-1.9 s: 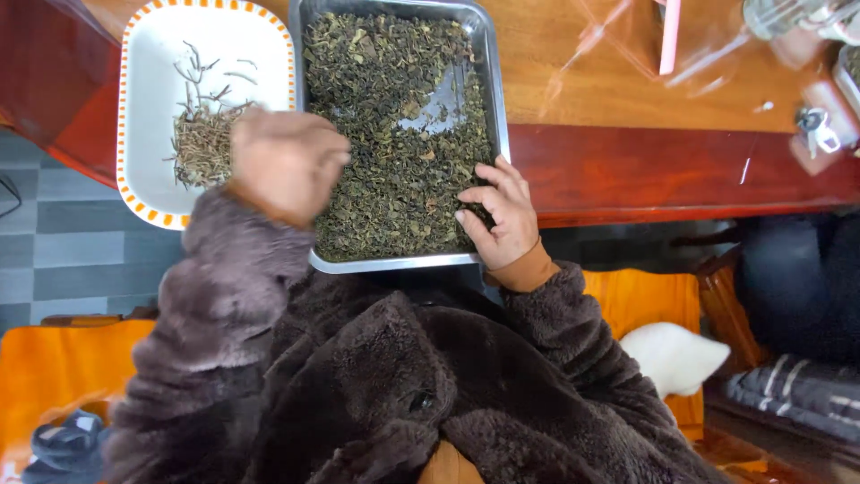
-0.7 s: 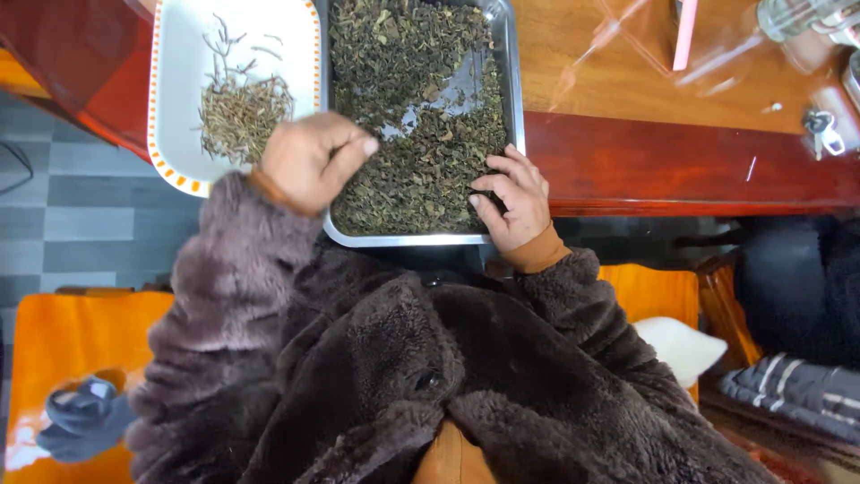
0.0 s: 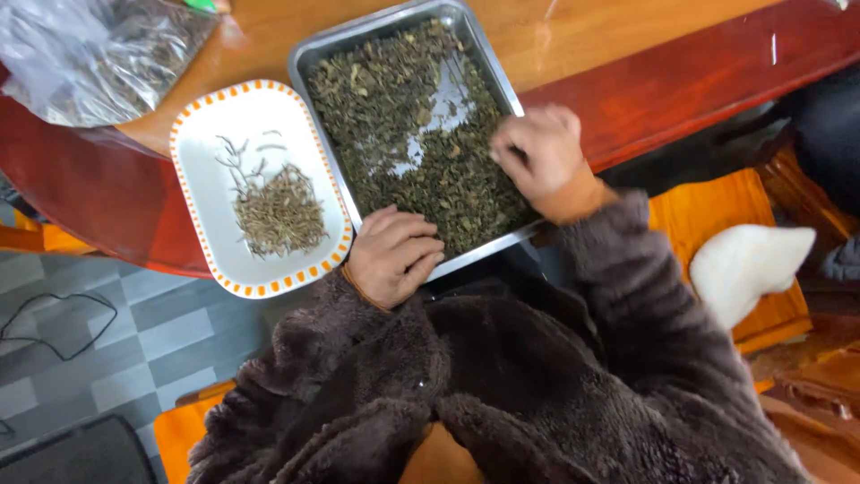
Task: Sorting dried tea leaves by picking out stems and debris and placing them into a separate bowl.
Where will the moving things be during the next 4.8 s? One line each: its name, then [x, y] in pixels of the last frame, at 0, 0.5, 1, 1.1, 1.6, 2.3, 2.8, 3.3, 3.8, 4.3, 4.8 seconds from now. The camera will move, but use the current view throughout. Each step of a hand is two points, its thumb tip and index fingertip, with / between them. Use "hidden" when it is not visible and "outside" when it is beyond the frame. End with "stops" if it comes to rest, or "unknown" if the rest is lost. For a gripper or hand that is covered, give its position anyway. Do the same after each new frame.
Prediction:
thin brown tea stem: hidden hidden hidden [429, 128] [432, 172] hidden hidden hidden hidden hidden hidden
left hand: [442, 254]/[442, 247] [440, 250]/[437, 245] [436, 257]/[435, 252] [434, 255]/[433, 250] [428, 177]/[429, 176] [267, 202]/[264, 199] [334, 210]/[332, 201] [426, 175]/[410, 179] [421, 166]/[409, 175] [264, 188]/[262, 185] [377, 197]/[369, 192]
right hand: [490, 150]/[500, 153] [434, 129]/[412, 125] [428, 132]/[431, 138] [436, 122]/[443, 129] [442, 163]/[443, 167] [508, 166]/[497, 179] [494, 189]/[490, 184] [495, 192]/[491, 185] [499, 190]/[494, 184] [504, 189]/[500, 194] [478, 193]/[484, 192]

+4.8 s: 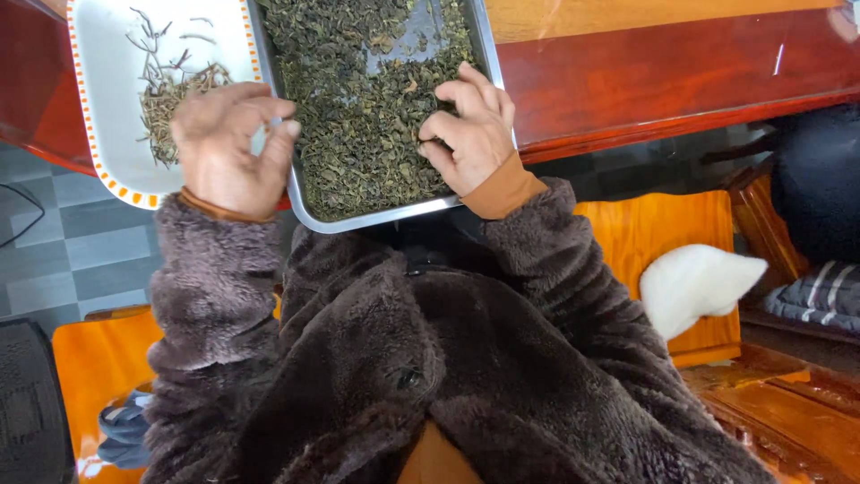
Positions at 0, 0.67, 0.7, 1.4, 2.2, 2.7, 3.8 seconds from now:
left hand: [298, 119]/[289, 111] [382, 164]/[385, 164] [381, 164]/[383, 164] [332, 133]/[328, 130] [344, 137]/[341, 143] [339, 166]/[312, 115] [319, 159]/[303, 165]
right hand: [424, 143]/[430, 143] [430, 142]/[429, 128] [430, 142]/[428, 128] [447, 132]/[446, 130] [426, 107]/[424, 102] [401, 139]/[414, 137] [403, 141]/[399, 130]

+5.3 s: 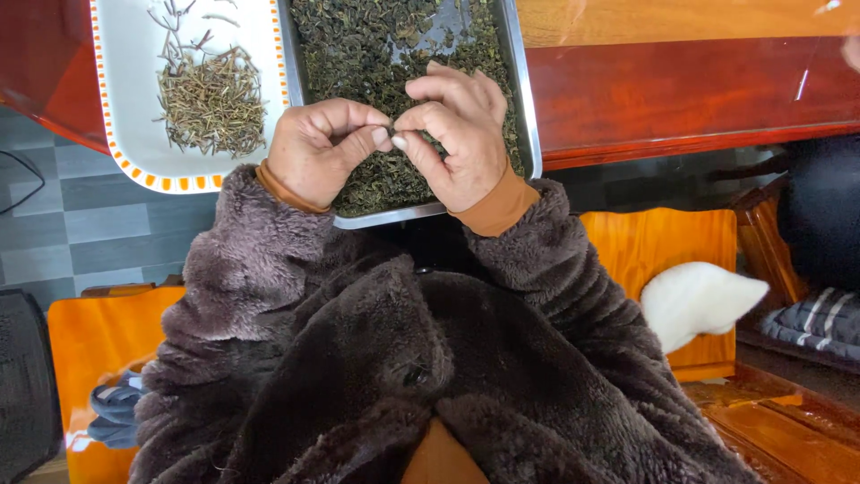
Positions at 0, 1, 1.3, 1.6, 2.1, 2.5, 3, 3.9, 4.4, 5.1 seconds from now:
left hand: [389, 132]/[390, 131] [211, 86]/[211, 78] [281, 113]/[272, 100] [339, 142]/[328, 130] [358, 150]/[351, 134] [365, 142]/[358, 139] [392, 110]/[395, 108] [417, 137]/[412, 96] [389, 158]/[386, 138] [376, 157]/[377, 129]
right hand: [397, 134]/[401, 133] [399, 157]/[412, 157] [439, 130]/[447, 134] [498, 125]/[497, 103] [449, 133]/[435, 121] [484, 121]/[486, 103] [482, 133]/[482, 113] [488, 136]/[495, 104] [482, 148]/[484, 134] [462, 112]/[459, 123]

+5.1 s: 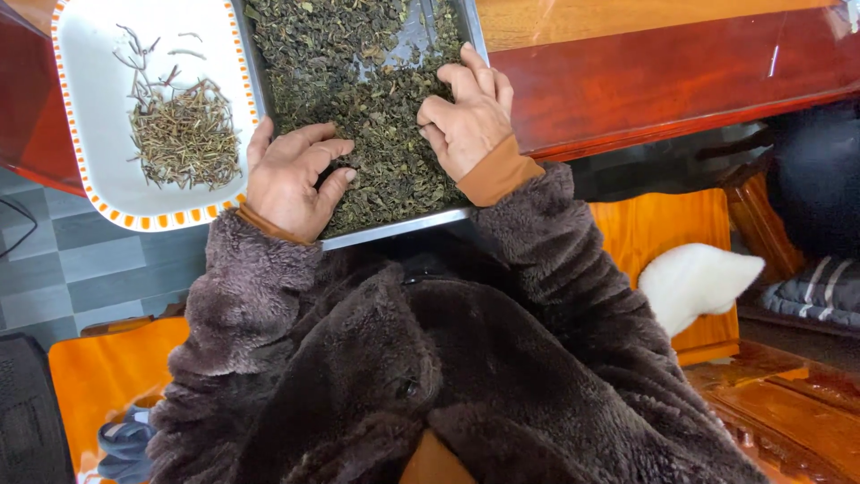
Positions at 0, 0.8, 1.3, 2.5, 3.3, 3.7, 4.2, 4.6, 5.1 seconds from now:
left hand: [351, 173]/[349, 145] [342, 167]/[345, 141] [348, 162]/[349, 158] [388, 162]/[377, 159] [141, 146]/[139, 150] [160, 160]/[164, 157] [166, 166]/[171, 160] [166, 168]/[169, 163] [168, 155]/[162, 173]
right hand: [433, 120]/[431, 131] [422, 181]/[431, 165] [437, 149]/[439, 134] [394, 161]/[399, 167] [432, 136]/[437, 99] [428, 138]/[434, 104] [425, 139]/[429, 110] stops

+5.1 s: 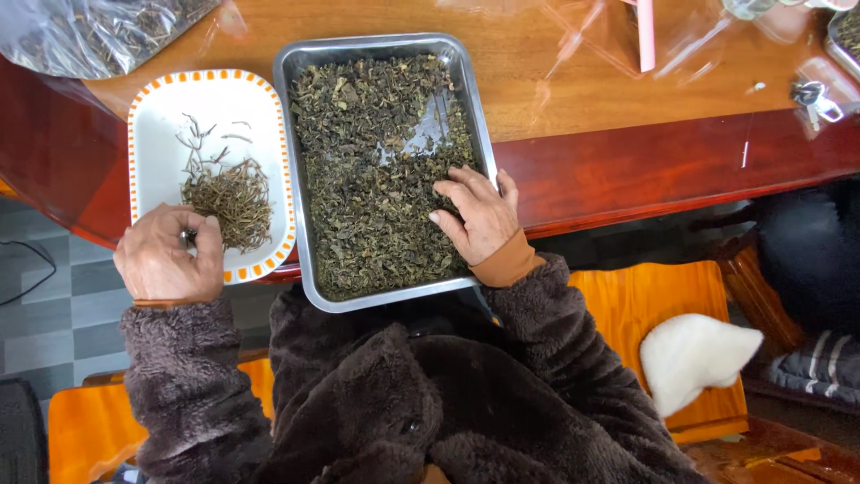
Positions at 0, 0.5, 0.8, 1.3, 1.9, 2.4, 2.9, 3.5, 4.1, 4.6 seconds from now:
right hand: [434, 213]/[436, 189] [435, 212]/[436, 189] [434, 212]/[435, 190] [435, 213]/[436, 191] [438, 216]/[438, 201] [440, 215]/[440, 202] [452, 201]/[446, 190] [407, 200]/[398, 171] [441, 216]/[427, 211] [467, 208]/[452, 190]

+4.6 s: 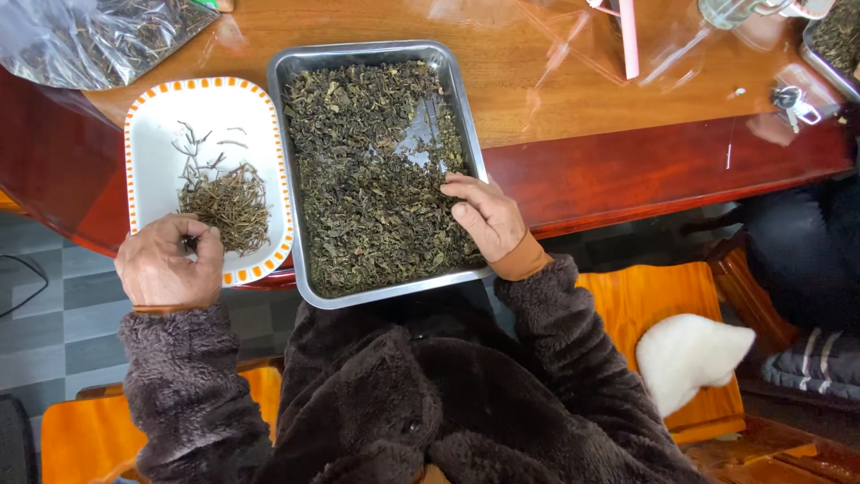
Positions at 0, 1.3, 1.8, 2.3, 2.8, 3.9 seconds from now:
left hand: [205, 231]/[205, 234] [375, 216]/[371, 186] [380, 224]/[391, 204] [357, 215]/[372, 202] [342, 202]/[342, 154] [395, 231]/[395, 210]
right hand: [457, 207]/[443, 190] [463, 198]/[442, 183] [416, 232]/[405, 216] [426, 183]/[416, 173] [387, 171]/[361, 168] [396, 224]/[394, 197]

